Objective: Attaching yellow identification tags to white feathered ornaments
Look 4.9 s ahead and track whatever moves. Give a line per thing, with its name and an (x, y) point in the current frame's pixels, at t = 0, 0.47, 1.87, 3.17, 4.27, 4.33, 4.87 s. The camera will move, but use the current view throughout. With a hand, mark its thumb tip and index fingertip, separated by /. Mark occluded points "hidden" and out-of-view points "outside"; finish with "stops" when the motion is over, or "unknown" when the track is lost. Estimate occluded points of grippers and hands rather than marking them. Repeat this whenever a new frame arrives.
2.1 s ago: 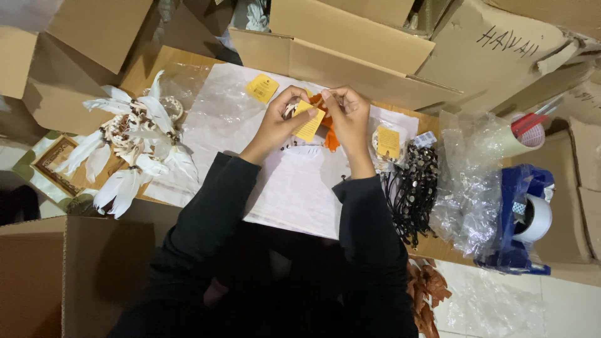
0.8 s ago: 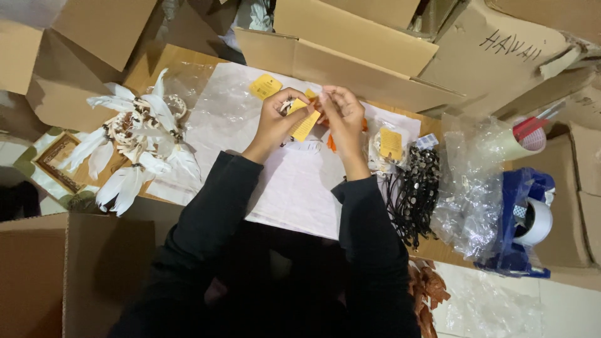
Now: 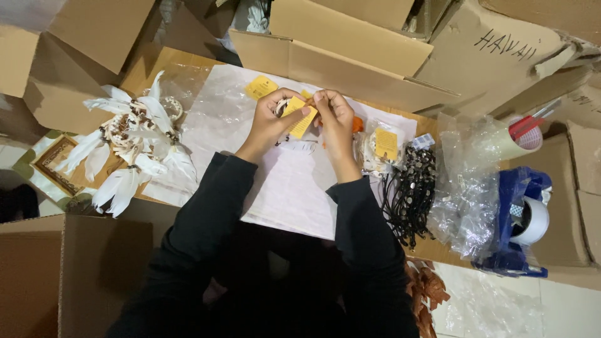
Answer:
white feathered ornament with yellow tag: (298, 118) (303, 117) (313, 104) (290, 96) (303, 117) stops
left hand: (309, 111)/(304, 98) (312, 113)/(310, 94) (304, 106)/(298, 84) (278, 82)/(276, 80) (306, 108)/(308, 91) (306, 110)/(310, 94) (304, 110)/(309, 99)
right hand: (316, 93)/(314, 95) (322, 95)/(330, 83) (321, 95)/(327, 83) (280, 124)/(286, 106) (313, 120)/(304, 111) (312, 121)/(303, 113) (319, 119)/(305, 105)

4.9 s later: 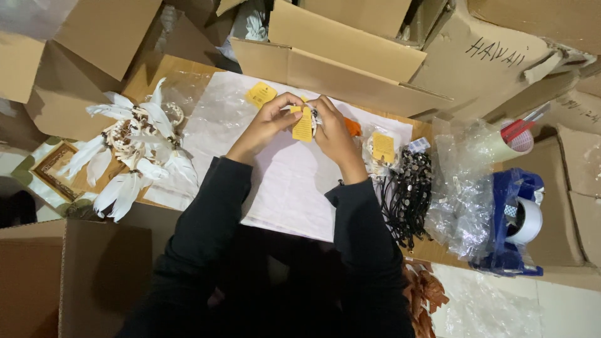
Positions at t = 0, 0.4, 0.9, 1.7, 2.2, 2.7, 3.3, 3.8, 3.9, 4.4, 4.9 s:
white feathered ornament with yellow tag: (303, 123) (304, 118) (303, 116) (302, 114) (300, 115) (303, 127) (297, 106) (290, 101) (289, 101) (299, 105) (297, 100)
left hand: (302, 114)/(307, 104) (305, 117)/(305, 98) (303, 115)/(301, 91) (303, 114)/(300, 90) (304, 123)/(300, 102) (308, 131)/(315, 107) (295, 105)/(294, 88) (286, 97)/(285, 86) (283, 96)/(282, 84) (301, 110)/(293, 85) (295, 100)/(294, 89)
right hand: (317, 123)/(303, 110) (316, 119)/(305, 106) (312, 115)/(305, 99) (317, 122)/(305, 108) (322, 109)/(324, 109) (321, 114)/(313, 115) (314, 104)/(312, 95) (305, 109)/(303, 102) (300, 113)/(302, 101) (313, 106)/(314, 93) (316, 104)/(317, 97)

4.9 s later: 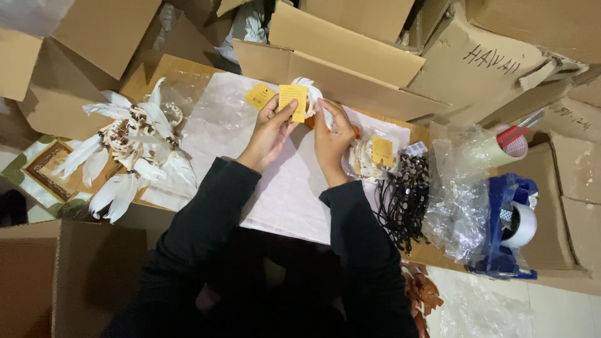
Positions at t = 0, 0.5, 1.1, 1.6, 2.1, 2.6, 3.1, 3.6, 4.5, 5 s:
white feathered ornament with yellow tag: (298, 101) (294, 101) (289, 100) (291, 102) (290, 101) (284, 101) (285, 105) (286, 105) (294, 107) (296, 110)
left hand: (295, 101)/(295, 91) (293, 101)/(286, 85) (288, 100)/(281, 88) (290, 99)/(284, 86) (288, 99)/(285, 87) (284, 100)/(277, 90) (286, 103)/(279, 95) (287, 102)/(281, 94) (296, 106)/(295, 99) (295, 106)/(296, 104)
right hand: (317, 107)/(318, 99) (307, 112)/(313, 98) (294, 118)/(308, 100) (299, 115)/(308, 95) (307, 111)/(308, 107) (294, 118)/(303, 108) (292, 118)/(306, 105) (293, 116)/(312, 100) (301, 116)/(308, 93) (301, 114)/(306, 87)

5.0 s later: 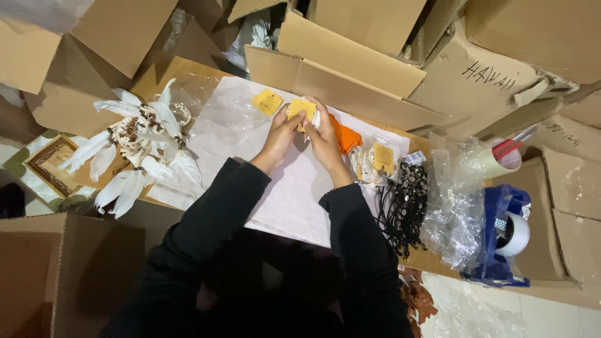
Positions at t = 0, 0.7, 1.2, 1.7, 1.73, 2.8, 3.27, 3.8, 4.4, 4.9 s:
small clear plastic bag: hidden hidden hidden hidden hidden (218, 103) (224, 57) (240, 93) (246, 105) (239, 99)
left hand: (302, 111)/(303, 109) (302, 111)/(302, 106) (263, 96)/(264, 82) (238, 119)/(233, 88) (236, 119)/(232, 88) (247, 117)/(229, 98) (232, 88)/(226, 73) (218, 79)/(215, 71) (213, 87)/(214, 88) (212, 80)/(214, 82)
right hand: (307, 118)/(313, 92) (305, 121)/(309, 99) (312, 117)/(319, 100) (316, 115)/(325, 99) (316, 115)/(325, 99) (307, 120)/(314, 105) (311, 118)/(319, 103) (315, 113)/(325, 99) stops

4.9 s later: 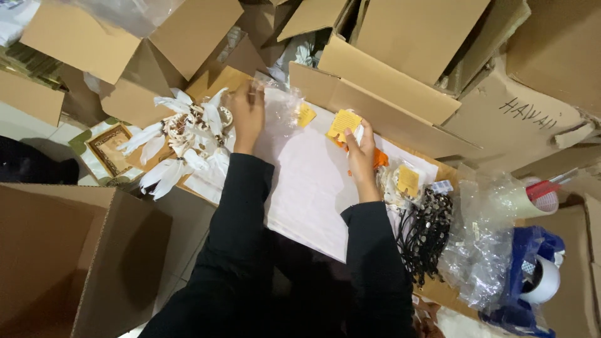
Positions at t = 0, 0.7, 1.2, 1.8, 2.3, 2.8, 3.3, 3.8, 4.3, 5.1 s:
white feathered ornament with yellow tag: (346, 127) (346, 127) (346, 130) (368, 122) (376, 121) (363, 121) (366, 121) (374, 120) (389, 121) (388, 120)
small clear plastic bag: (280, 109) (301, 117) (314, 144) (329, 121) (330, 126) (331, 132) (326, 123) (333, 128) (352, 142) (347, 141)
small clear plastic bag: hidden hidden hidden hidden hidden hidden hidden (311, 121) (283, 109) (274, 110)
left hand: (259, 89)/(261, 91) (288, 96)/(291, 101) (299, 131)/(294, 142) (303, 100)/(313, 106) (321, 119)/(330, 116) (325, 125)/(333, 125) (309, 108)/(309, 116) (315, 133)/(320, 105) (273, 92)/(266, 79) (336, 148)/(347, 124)
right hand: (349, 130)/(357, 117) (347, 128)/(354, 115) (349, 133)/(349, 117) (370, 125)/(374, 108) (377, 127)/(381, 109) (364, 127)/(368, 113) (368, 126)/(373, 112) (377, 126)/(380, 111) (391, 127)/(396, 111) (390, 125)/(396, 110)

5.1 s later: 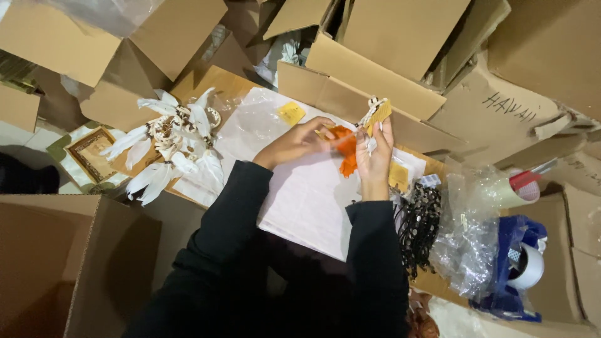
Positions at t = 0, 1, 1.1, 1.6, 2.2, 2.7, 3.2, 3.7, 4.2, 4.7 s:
white feathered ornament with yellow tag: (376, 117) (368, 114) (366, 114) (382, 112) (351, 121) (360, 116) (360, 117) (371, 114) (371, 118) (364, 119)
small clear plastic bag: (336, 139) (319, 108) (317, 108) (325, 147) (334, 153) (339, 152) (339, 142) (341, 137) (337, 133) (337, 133)
left hand: (325, 146)/(335, 123) (320, 125)/(320, 101) (319, 124)/(317, 99) (324, 131)/(331, 137) (331, 133)/(332, 135) (319, 137)/(330, 131) (336, 143)/(332, 145) (327, 137)/(330, 137) (328, 128)/(327, 129) (326, 127)/(327, 128)
right hand: (377, 122)/(383, 107) (370, 120)/(380, 110) (368, 120)/(378, 110) (383, 119)/(390, 109) (354, 128)/(356, 114) (362, 123)/(370, 109) (361, 122)/(369, 107) (371, 121)/(380, 107) (374, 123)/(377, 108) (368, 124)/(370, 110)

